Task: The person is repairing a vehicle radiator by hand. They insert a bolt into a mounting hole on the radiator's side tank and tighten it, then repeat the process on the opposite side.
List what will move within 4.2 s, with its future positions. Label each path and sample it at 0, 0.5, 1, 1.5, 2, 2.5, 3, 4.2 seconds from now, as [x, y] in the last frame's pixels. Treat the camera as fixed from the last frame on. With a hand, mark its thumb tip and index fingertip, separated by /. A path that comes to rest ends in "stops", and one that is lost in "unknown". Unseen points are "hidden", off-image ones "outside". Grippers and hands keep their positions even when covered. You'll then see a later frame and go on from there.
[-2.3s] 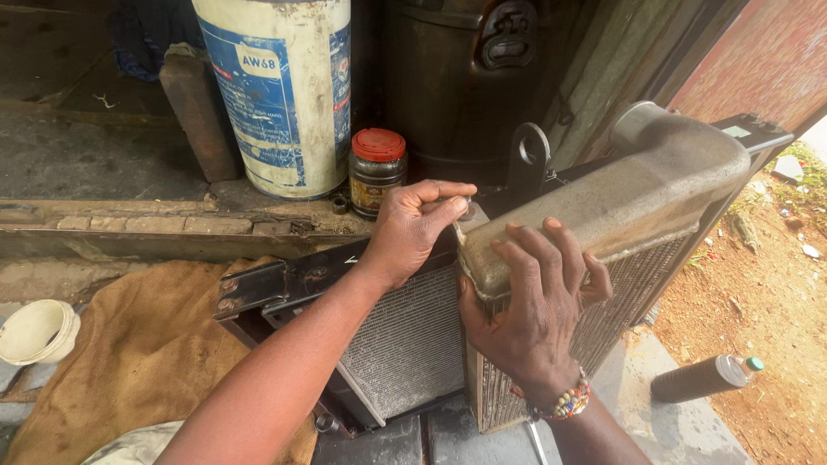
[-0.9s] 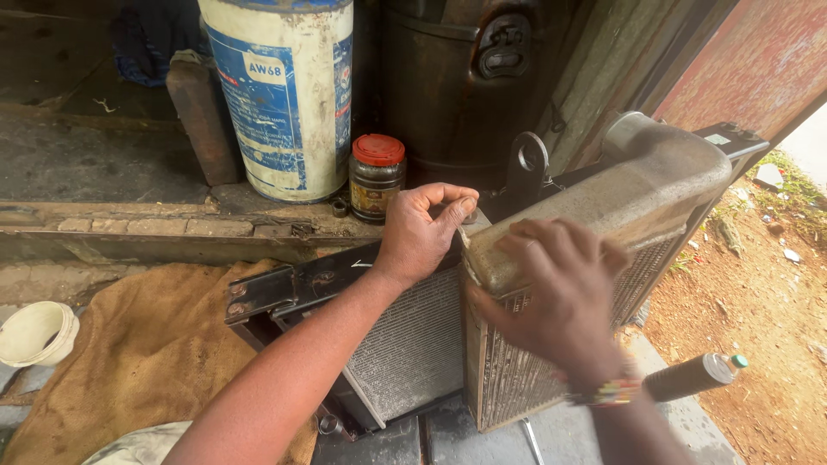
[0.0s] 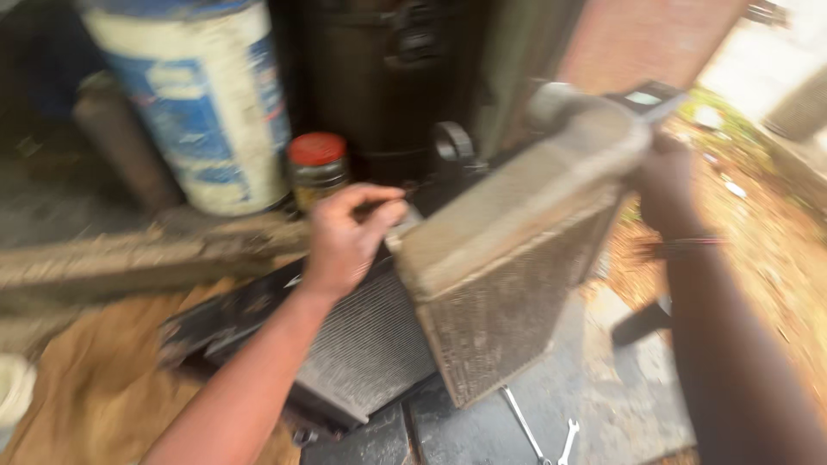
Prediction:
grey metal radiator with side tank: [517, 245] [519, 245] [526, 243] [526, 243] [530, 243] [533, 245] [527, 252] [393, 287]
left hand: [402, 205]/[403, 195] [403, 210]/[402, 201] [408, 215]/[406, 207] [411, 217]/[409, 213] [417, 223]/[416, 215] [414, 224]/[416, 221] [405, 222]/[405, 218] [376, 215]/[372, 217]
right hand: [620, 143]/[614, 130] [585, 172]/[588, 163] [594, 192]/[607, 177] [604, 181]/[605, 167] [608, 176]/[606, 158] [608, 175]/[607, 151] [630, 194]/[628, 182] [549, 314]/[542, 321]

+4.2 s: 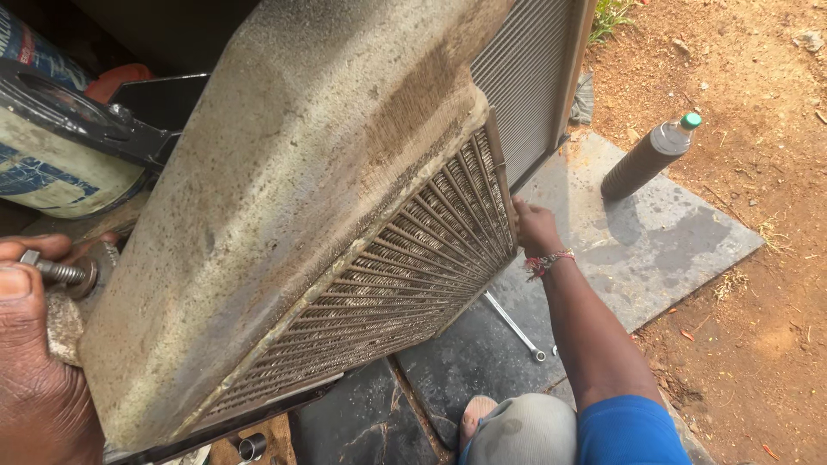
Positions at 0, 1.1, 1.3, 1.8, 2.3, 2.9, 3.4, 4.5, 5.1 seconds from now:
steel bolt with washer: [58, 271] [113, 289] [115, 290] [118, 295] [121, 299] hidden hidden hidden [113, 301]
grey metal radiator with side tank: [329, 226] [239, 268] [239, 268] [443, 195] [501, 210] [342, 243] [343, 237] [326, 232] [309, 240]
left hand: [16, 276]/[60, 260] [101, 280]/[106, 266] [88, 307]/[82, 286] [108, 307]/[105, 286] [130, 324]/[134, 291] [92, 337]/[103, 303] [80, 321]/[90, 284] [137, 311]/[135, 291] [126, 318]/[119, 291]
right hand: [512, 197]/[507, 206] [134, 223]/outside [273, 167]/[231, 10] [441, 9]/outside [466, 24]/outside [329, 185]/[291, 70] [290, 189]/[277, 101] [277, 193]/[273, 106] [254, 208]/[248, 122]

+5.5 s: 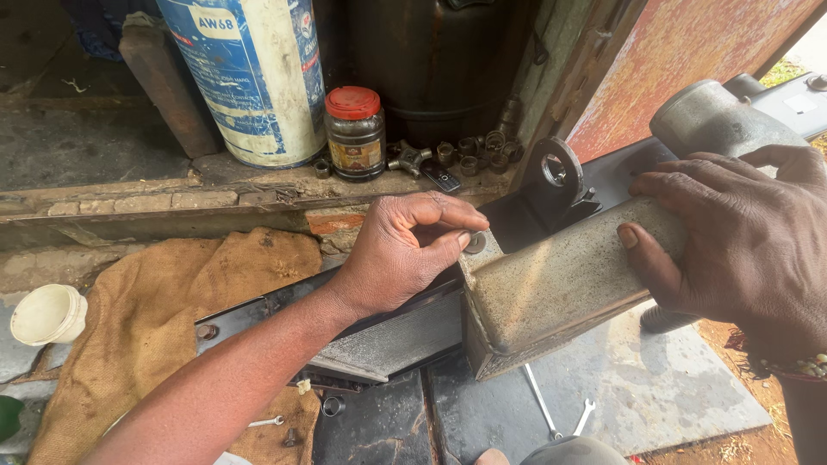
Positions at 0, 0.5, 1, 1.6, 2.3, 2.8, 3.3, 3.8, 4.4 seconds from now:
steel bolt with washer: [472, 239] [473, 238] [473, 237] [473, 236] [476, 237] [474, 240] [466, 215] [457, 186] [485, 218]
left hand: [468, 242]/[482, 230] [473, 242]/[479, 234] [478, 242]/[480, 230] [475, 240]/[480, 229] [475, 239]/[484, 227] [467, 243]/[480, 233] [480, 244]/[484, 228] [451, 181]/[456, 162] [478, 227]/[471, 200]
right hand: [626, 225]/[642, 178] [625, 221]/[643, 176] [625, 226]/[642, 182] [620, 219]/[642, 176] [631, 215]/[642, 173] [625, 215]/[642, 175] [626, 217]/[638, 179] [629, 214]/[635, 176] [590, 226]/[602, 184]

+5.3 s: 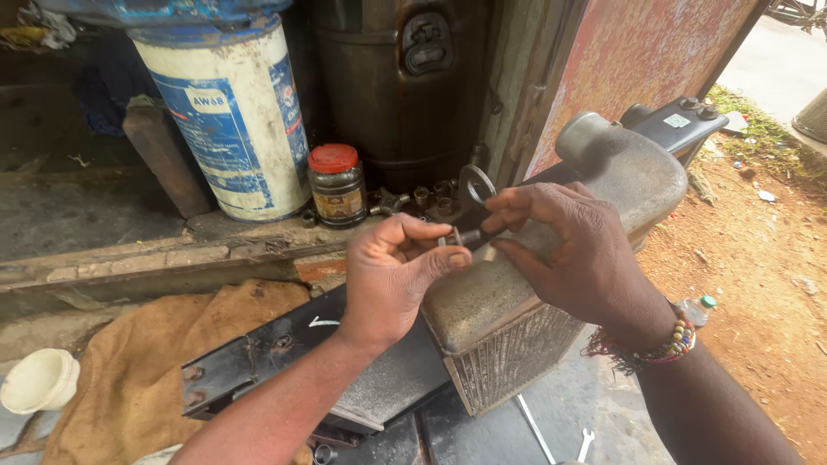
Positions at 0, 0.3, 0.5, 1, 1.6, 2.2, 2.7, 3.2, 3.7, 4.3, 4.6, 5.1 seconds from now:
steel bolt with washer: [459, 239] [445, 244] [435, 250] [409, 241] [396, 242] hidden hidden hidden hidden hidden hidden hidden
small steel nut: hidden hidden [503, 197] [504, 198] [506, 197] hidden hidden hidden [409, 262] [404, 261] stops
left hand: [461, 254]/[451, 233] [449, 263]/[434, 242] [444, 272]/[428, 255] [404, 259]/[397, 249] [374, 237]/[387, 250] [431, 259]/[424, 245] [435, 260]/[434, 248] [420, 260]/[408, 214] [404, 285]/[432, 230] [416, 285]/[436, 257] stops
right hand: [498, 248]/[495, 203] [513, 232]/[507, 207] [515, 227]/[510, 205] [516, 229]/[509, 210] [518, 226]/[509, 212] [512, 230]/[504, 219] [485, 241]/[486, 226] [417, 266]/[387, 251] [423, 260]/[405, 243] [416, 260]/[397, 249] [422, 262]/[398, 250] [407, 262]/[394, 252]

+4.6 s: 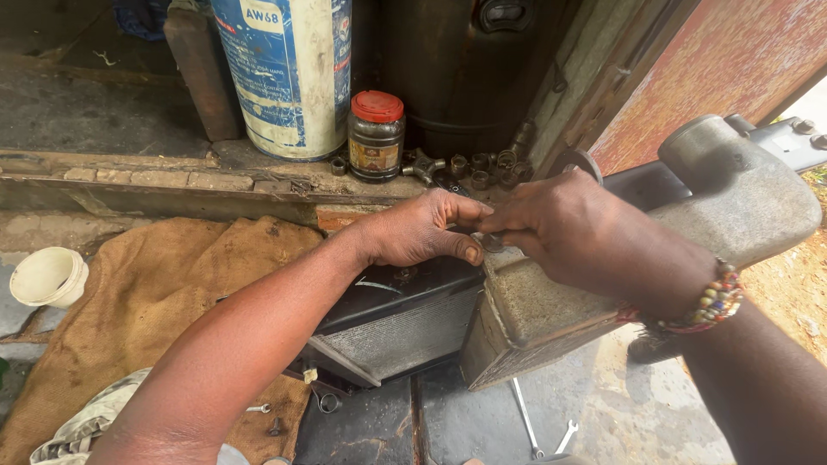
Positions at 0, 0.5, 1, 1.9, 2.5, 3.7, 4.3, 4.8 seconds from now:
left hand: [482, 265]/[506, 233] [480, 264]/[506, 236] [480, 266]/[507, 232] [474, 260]/[501, 231] [471, 261]/[494, 221] [475, 265]/[500, 232] [471, 261]/[496, 249] [473, 263]/[505, 228]
right hand: [509, 242]/[481, 223] [494, 238]/[478, 225] [489, 247]/[480, 229] [493, 243]/[476, 226] [496, 236]/[485, 228] [485, 238]/[494, 220] [479, 229]/[519, 249] [477, 240]/[477, 233]

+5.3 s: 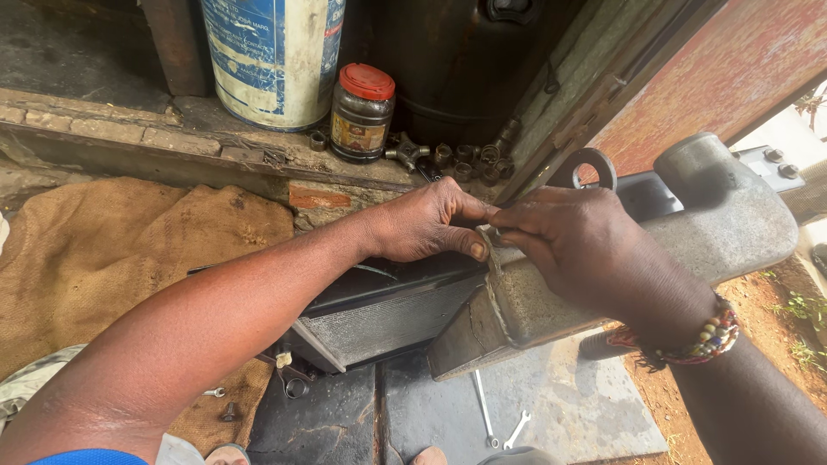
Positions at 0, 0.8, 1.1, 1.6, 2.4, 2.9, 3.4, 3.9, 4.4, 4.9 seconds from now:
right hand: [507, 239]/[498, 219] [489, 232]/[508, 219] [494, 230]/[508, 221] [505, 243]/[497, 225] [504, 234]/[489, 220] [494, 232]/[517, 225] [508, 235]/[500, 218] [508, 227]/[495, 211] [498, 231]/[496, 216] [507, 237]/[502, 218]

